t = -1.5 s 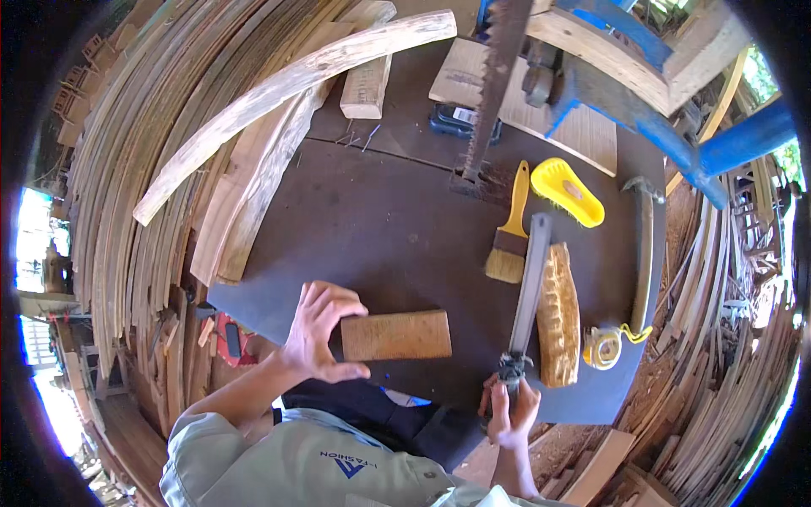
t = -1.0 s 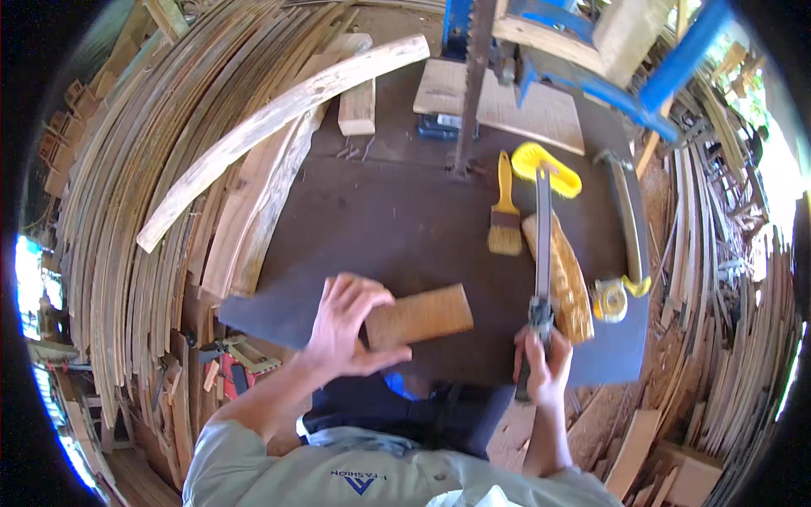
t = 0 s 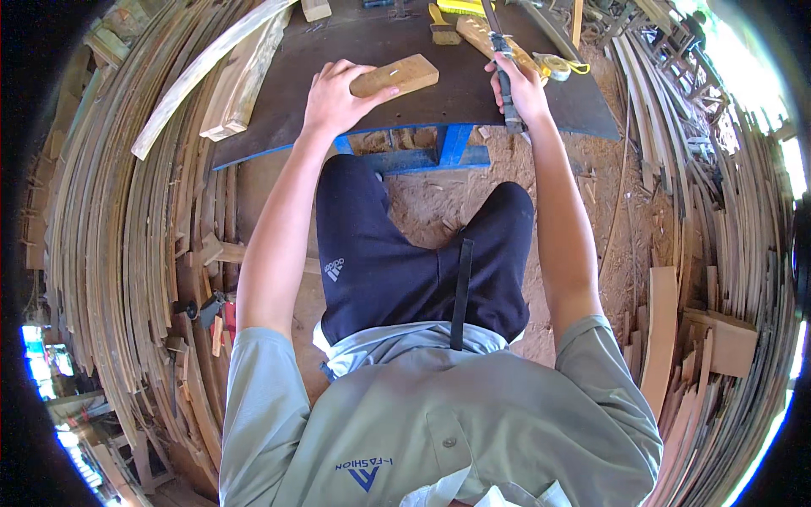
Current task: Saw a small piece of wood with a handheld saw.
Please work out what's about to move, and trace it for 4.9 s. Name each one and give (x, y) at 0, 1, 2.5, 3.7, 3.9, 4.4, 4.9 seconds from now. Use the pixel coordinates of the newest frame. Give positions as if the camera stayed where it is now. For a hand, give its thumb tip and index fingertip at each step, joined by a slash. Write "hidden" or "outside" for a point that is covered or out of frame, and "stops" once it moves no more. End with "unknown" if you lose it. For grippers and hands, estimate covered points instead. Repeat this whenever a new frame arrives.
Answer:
small rectangular wood block: (393, 80) (384, 77) (387, 76) (392, 82) (393, 81) (403, 100) (437, 105)
handheld saw with black handle: (498, 41) (492, 50) (420, 111) (415, 104) (416, 102) (464, 113) (465, 117)
left hand: (394, 95)/(371, 72) (381, 94)/(367, 66) (376, 70)/(362, 67) (402, 96)/(380, 67) (402, 97)/(380, 68) (415, 119)/(385, 85) (440, 117)/(418, 90)
right hand: (494, 54)/(486, 72) (491, 63)/(484, 81) (422, 141)/(440, 146) (417, 134)/(438, 139) (415, 132)/(435, 140) (460, 142)/(481, 148) (469, 146)/(491, 150)

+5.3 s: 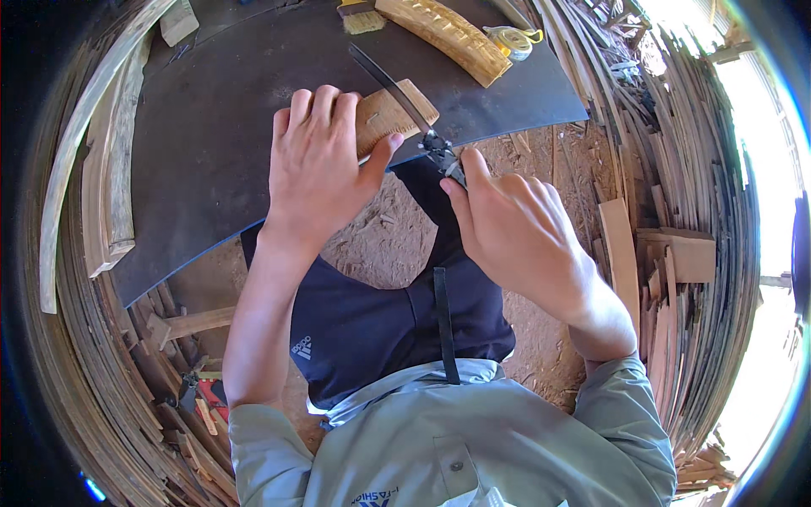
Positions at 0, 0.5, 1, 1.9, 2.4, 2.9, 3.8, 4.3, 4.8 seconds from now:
handheld saw with black handle: (432, 138) (422, 135) (423, 138) (425, 139) (426, 128) (436, 135) (411, 119) (451, 156) (469, 107)
right hand: (449, 186)/(472, 175) (438, 184)/(465, 171) (438, 180)/(467, 179) (443, 189)/(472, 185) (440, 171)/(472, 171) (457, 183)/(482, 179) (424, 161)/(456, 155) (472, 206)/(496, 198) (484, 158)/(497, 144)

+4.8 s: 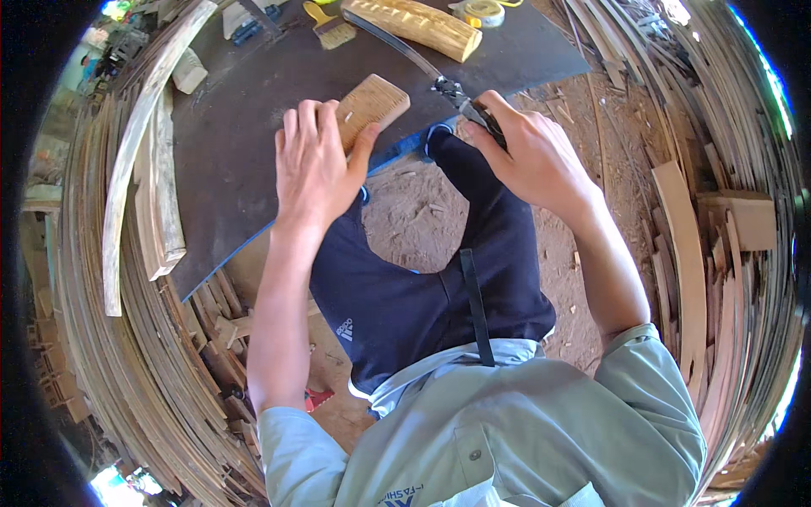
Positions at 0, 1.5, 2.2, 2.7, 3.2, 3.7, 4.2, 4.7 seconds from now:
small rectangular wood block: (364, 114) (388, 108) (343, 95) (366, 111) (383, 109) (368, 113) (311, 136) (329, 129)
handheld saw with black handle: (444, 85) (404, 73) (404, 73) (404, 73) (404, 73) (404, 73) (394, 72) (390, 97)
left hand: (373, 127)/(334, 104) (404, 113)/(362, 106) (354, 106)/(319, 77) (379, 123)/(335, 107) (402, 117)/(360, 109) (388, 116)/(348, 102) (326, 147)/(289, 128) (345, 146)/(311, 113)
right hand: (471, 130)/(485, 114) (530, 244)/(528, 262) (479, 313)/(483, 314) (450, 383)/(435, 356) (562, 342)/(556, 330) (448, 149)/(451, 142) (413, 94)/(430, 70) (405, 127)/(423, 117)

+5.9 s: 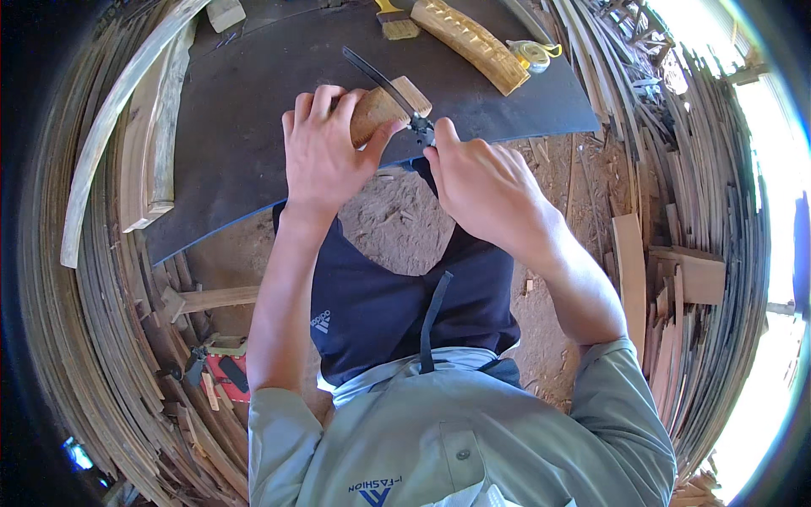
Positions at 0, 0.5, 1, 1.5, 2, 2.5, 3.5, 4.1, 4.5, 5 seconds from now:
small rectangular wood block: (381, 112) (384, 113) (385, 114) (389, 115) (399, 114) (396, 113) (383, 128) (368, 129) stops
handheld saw with black handle: (417, 120) (425, 130) (420, 120) (453, 136) (429, 118) (469, 160) (481, 200) (498, 160) (457, 143) (411, 131)
left hand: (393, 125)/(363, 96) (396, 125)/(362, 97) (399, 124)/(366, 98) (408, 124)/(373, 97) (421, 130)/(384, 105) (418, 126)/(382, 95) (398, 146)/(367, 106) (365, 161)/(333, 118) stops
right hand: (431, 158)/(453, 149) (435, 163)/(459, 160) (439, 158)/(462, 150) (454, 159)/(477, 155) (458, 156)/(474, 147) (478, 180)/(495, 172) (497, 230)/(500, 220) (522, 203)/(533, 199) (470, 174)/(488, 177) (426, 166)/(453, 162)

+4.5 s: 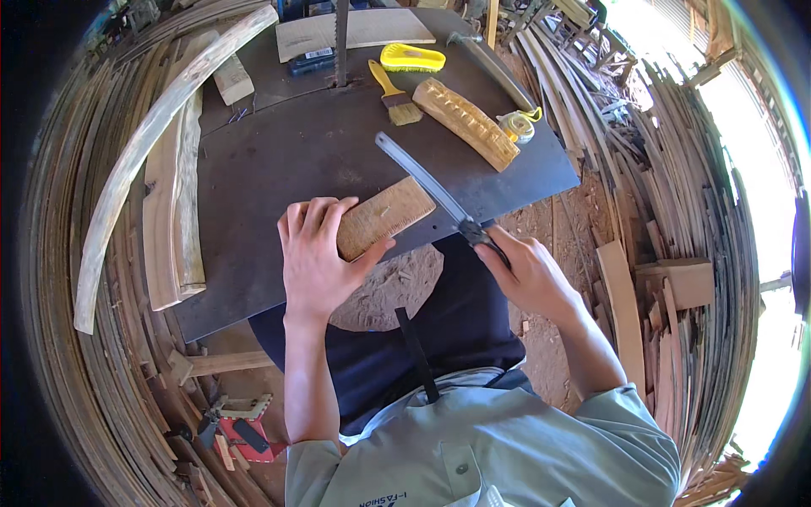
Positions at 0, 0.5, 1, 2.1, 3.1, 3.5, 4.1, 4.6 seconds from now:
handheld saw with black handle: (466, 226) (429, 220) (432, 225) (449, 237) stops
right hand: (479, 251)/(492, 251) (443, 249)/(465, 243) (445, 256)/(466, 251) (460, 265)/(479, 261) stops

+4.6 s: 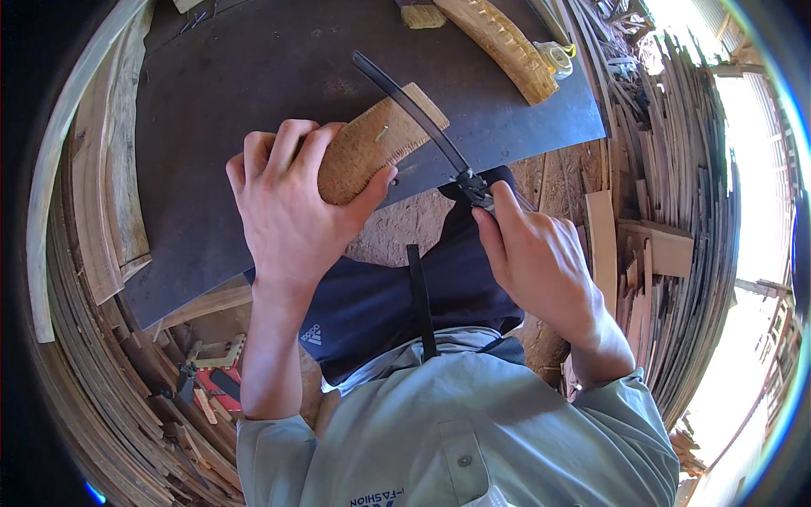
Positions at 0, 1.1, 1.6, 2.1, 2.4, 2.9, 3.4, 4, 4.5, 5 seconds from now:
small rectangular wood block: (380, 143) (389, 136) (386, 134) (385, 133) (386, 130) (382, 133) (382, 133) (385, 131) (388, 131) (388, 117)
handheld saw with black handle: (468, 177) (458, 155) (476, 158) (463, 149) (468, 159) (452, 149) (470, 163) (471, 163) (483, 150) (442, 138)
left hand: (377, 172)/(334, 133) (395, 169)/(344, 133) (403, 159)/(351, 124) (399, 159)/(347, 124) (392, 161)/(344, 127) (383, 161)/(341, 127) (384, 160)/(339, 126) (392, 163)/(342, 128) (402, 156)/(351, 123) (393, 153)/(342, 126)
right hand: (477, 216)/(498, 213) (473, 194)/(491, 182) (481, 186)/(500, 178) (476, 184)/(494, 172) (474, 189)/(494, 181) (472, 196)/(493, 190) (478, 197)/(497, 193) (476, 197)/(492, 181) (487, 175)/(501, 162) (467, 178)/(481, 157)

